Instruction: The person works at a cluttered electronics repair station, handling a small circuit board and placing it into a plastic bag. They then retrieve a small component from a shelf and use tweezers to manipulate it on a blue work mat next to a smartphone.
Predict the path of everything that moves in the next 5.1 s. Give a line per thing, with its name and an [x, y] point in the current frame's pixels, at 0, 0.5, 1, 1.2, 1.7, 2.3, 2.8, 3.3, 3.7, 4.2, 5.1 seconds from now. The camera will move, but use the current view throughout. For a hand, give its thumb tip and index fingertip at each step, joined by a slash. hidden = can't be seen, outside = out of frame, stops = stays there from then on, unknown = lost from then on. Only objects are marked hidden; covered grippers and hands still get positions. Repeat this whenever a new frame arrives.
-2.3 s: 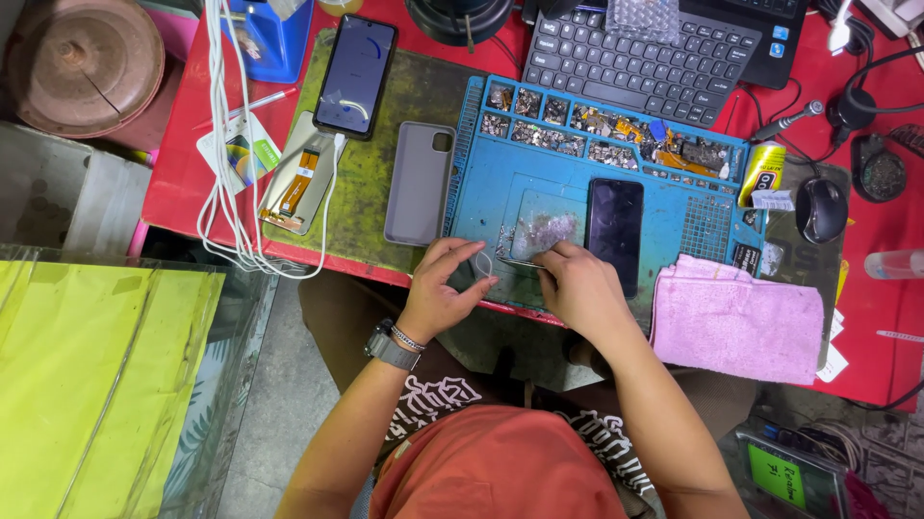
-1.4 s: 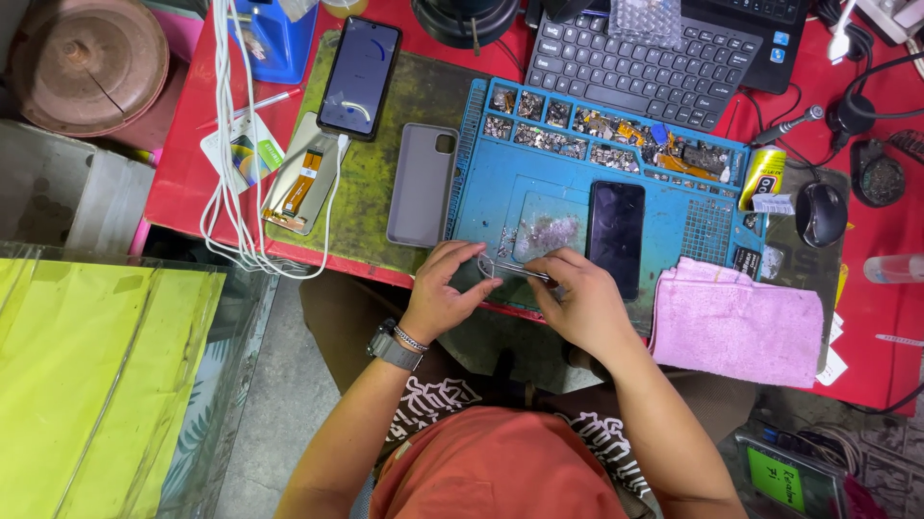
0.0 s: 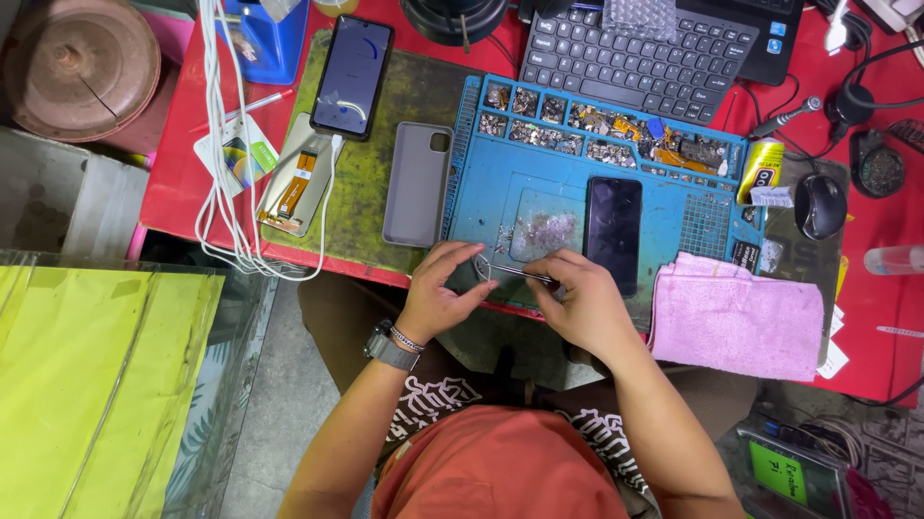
metal tweezers: [524, 274] [526, 266] [527, 257] [526, 256] [530, 256] [538, 271] [525, 277] [523, 279] [524, 281] [524, 257] [529, 260]
right hand: [534, 282]/[521, 273] [536, 277]/[528, 266] [541, 268]/[537, 262] [541, 263]/[538, 262] [546, 268]/[543, 265] [547, 284]/[536, 272] [537, 286]/[525, 276] [539, 289]/[530, 280] [538, 288]/[532, 284] [538, 266]/[533, 261] [537, 270]/[532, 262]

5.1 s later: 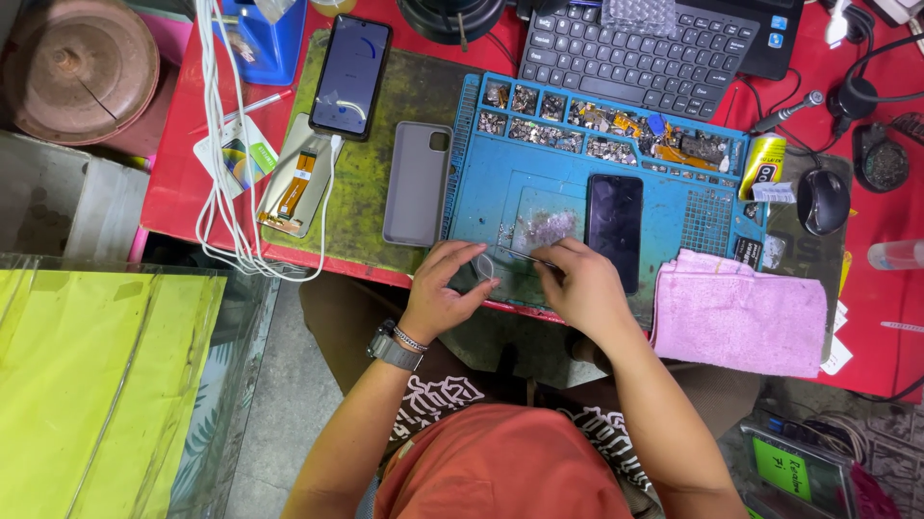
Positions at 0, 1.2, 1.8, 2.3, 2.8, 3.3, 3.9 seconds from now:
metal tweezers: [528, 258] [527, 253] [527, 250] [533, 263] [524, 279] [523, 279] [521, 271]
right hand: [537, 268]/[532, 260] [542, 264]/[537, 257] [542, 259]/[539, 256] [546, 274]/[534, 265] [536, 288]/[525, 280] stops

